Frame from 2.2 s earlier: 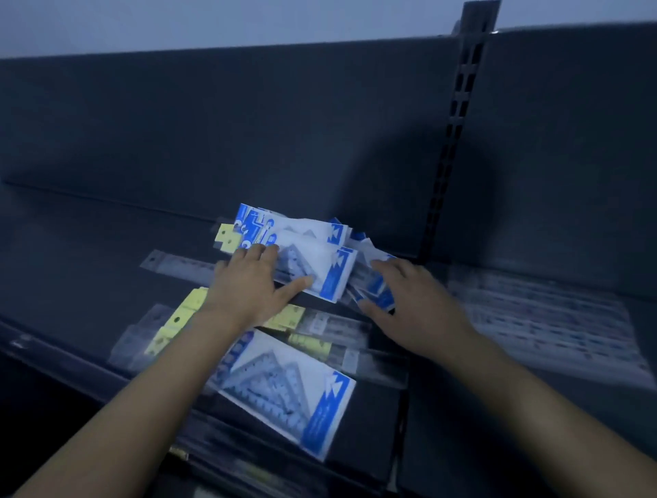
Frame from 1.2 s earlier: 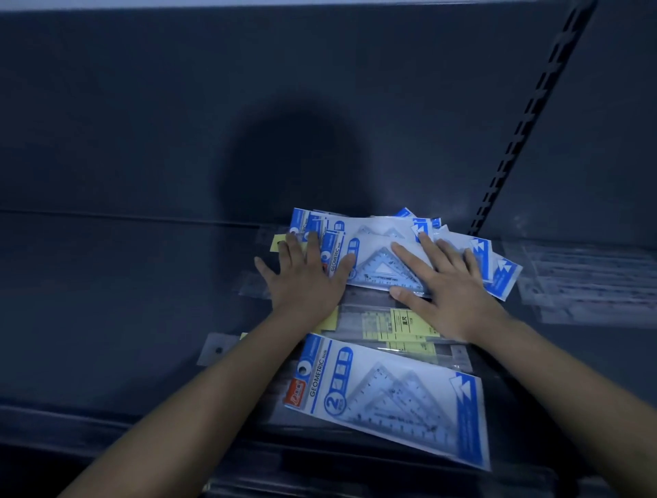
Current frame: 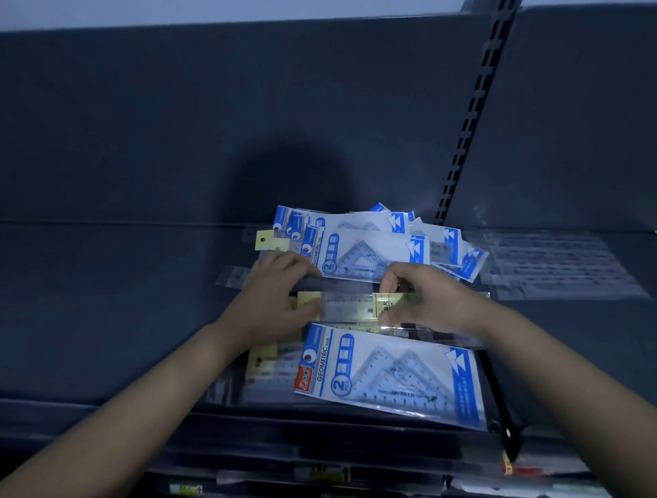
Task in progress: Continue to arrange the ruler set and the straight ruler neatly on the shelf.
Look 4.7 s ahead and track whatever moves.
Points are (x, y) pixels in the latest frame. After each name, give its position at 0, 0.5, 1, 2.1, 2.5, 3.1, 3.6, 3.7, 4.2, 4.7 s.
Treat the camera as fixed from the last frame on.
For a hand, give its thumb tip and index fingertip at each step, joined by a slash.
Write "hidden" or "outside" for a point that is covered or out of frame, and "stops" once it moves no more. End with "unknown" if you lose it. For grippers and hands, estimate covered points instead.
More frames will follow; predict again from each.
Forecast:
clear straight ruler with yellow label: (382, 307) (404, 276) (372, 261) (573, 252) outside outside outside stops
clear straight ruler with yellow label: (370, 329) (370, 329) (386, 309) (560, 301) outside outside outside outside outside outside
left hand: (325, 297)/(323, 272) (326, 314)/(318, 299) (328, 257)/(328, 257) (519, 279)/(506, 272) outside outside outside outside outside outside
right hand: (378, 320)/(385, 298) (410, 269)/(403, 270) (401, 302)/(409, 275) outside outside outside outside outside outside outside

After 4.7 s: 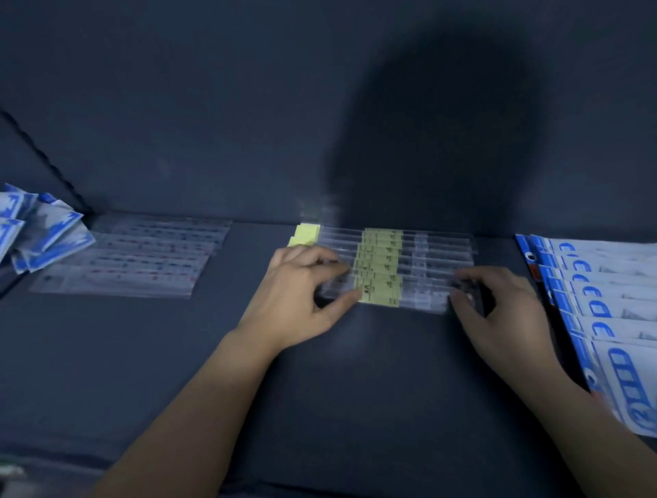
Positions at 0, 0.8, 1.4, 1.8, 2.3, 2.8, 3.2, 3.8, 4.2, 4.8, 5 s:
blue and white triangle ruler set packs: outside outside outside outside outside outside outside outside (592, 474) outside outside
left hand: (359, 293)/(350, 269) outside outside outside outside outside outside (233, 430)/(250, 424) (522, 383)/(511, 369) (623, 364)/(624, 339) outside/(643, 349)
right hand: (455, 296)/(452, 280) outside outside/(1, 207) outside outside outside outside outside outside outside outside

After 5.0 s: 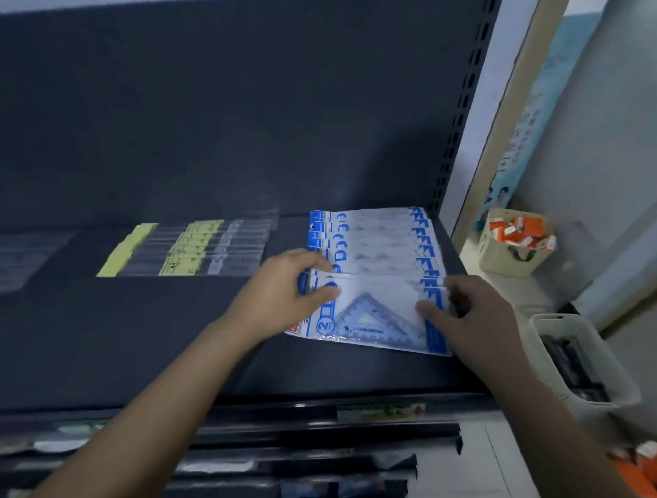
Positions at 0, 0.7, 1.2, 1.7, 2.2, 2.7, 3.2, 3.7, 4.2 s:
blue and white triangle ruler set packs: (372, 313) (383, 318) (354, 315) stops
left hand: (339, 290)/(333, 273) (354, 325)/(339, 276) outside/(17, 300) outside outside outside outside outside outside
right hand: (420, 301)/(441, 299) (429, 294)/(449, 260) (139, 348)/(165, 291) outside outside outside outside outside outside

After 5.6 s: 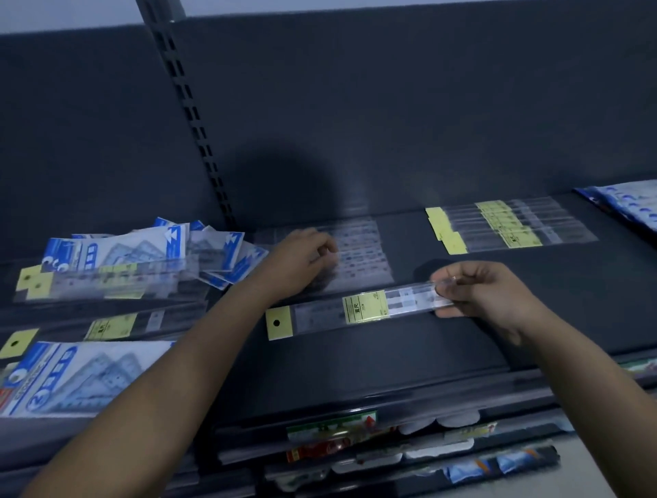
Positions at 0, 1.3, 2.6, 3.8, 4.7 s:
clear straight ruler with yellow label: (364, 307) (519, 248) (513, 241) stops
straight ruler in plain clear sleeve: (334, 273) (279, 294) (279, 294) hidden hidden
blue and white triangle ruler set packs: (125, 249) (125, 249) (125, 249) (125, 249) (164, 236)
left hand: (336, 256)/(335, 254) (521, 249)/(498, 235) (474, 244)/(436, 227) (41, 282)/(29, 276) (107, 268)/(113, 246)
right hand: (436, 290)/(432, 285) (562, 226)/(555, 219) (507, 247)/(510, 216) (131, 246)/(177, 236) (191, 236)/(205, 236)

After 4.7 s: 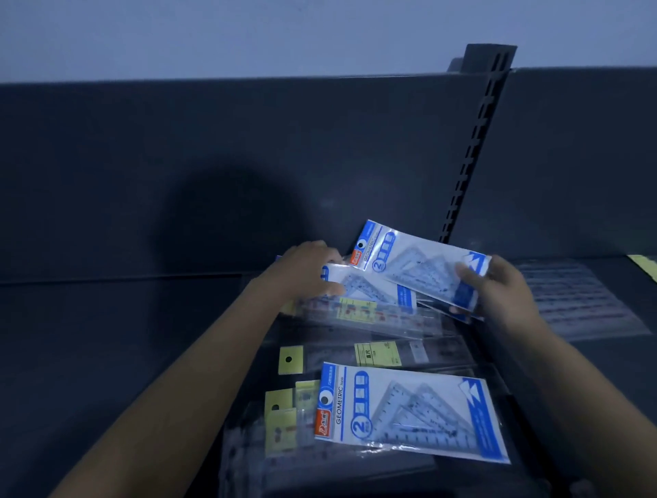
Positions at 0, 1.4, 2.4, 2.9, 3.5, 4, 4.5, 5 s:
blue and white triangle ruler set packs: (419, 265) (607, 356) outside outside outside outside outside hidden
left hand: (342, 289)/(339, 267) (567, 317)/(559, 315) outside outside outside outside outside outside/(571, 473)
right hand: (450, 267)/(455, 268) outside outside outside outside outside outside outside/(654, 382)

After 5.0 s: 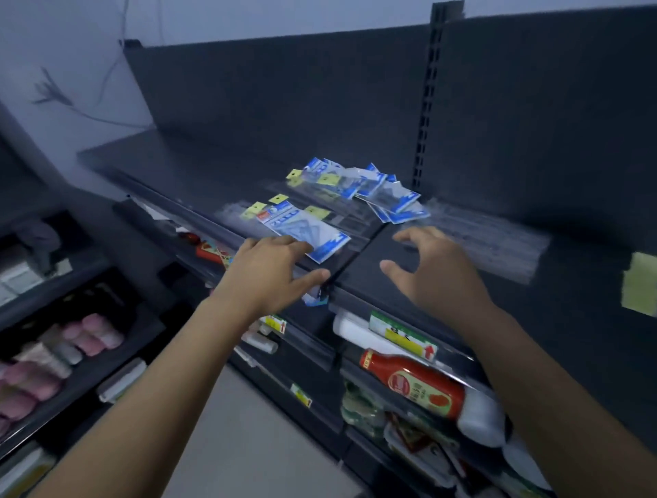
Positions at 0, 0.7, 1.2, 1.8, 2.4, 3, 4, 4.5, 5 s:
straight rulers in plain clear sleeves: hidden (320, 194) (321, 186) (314, 170) (317, 172) (364, 196) (461, 256) (423, 243) (411, 236)
left hand: (328, 270)/(313, 245) (295, 193)/(299, 183) (312, 190)/(313, 186) (298, 174)/(302, 172) (303, 174)/(301, 172) (354, 197)/(353, 196) (430, 256)/(440, 238) (411, 240)/(420, 198) (305, 179)/(309, 167)
right hand: (381, 258)/(392, 233) (335, 202)/(350, 201) (335, 190)/(333, 186) (311, 186)/(341, 176) (341, 182)/(340, 174) (391, 206)/(400, 197) (499, 264)/(507, 262) (462, 245)/(493, 226) (337, 190)/(355, 177)

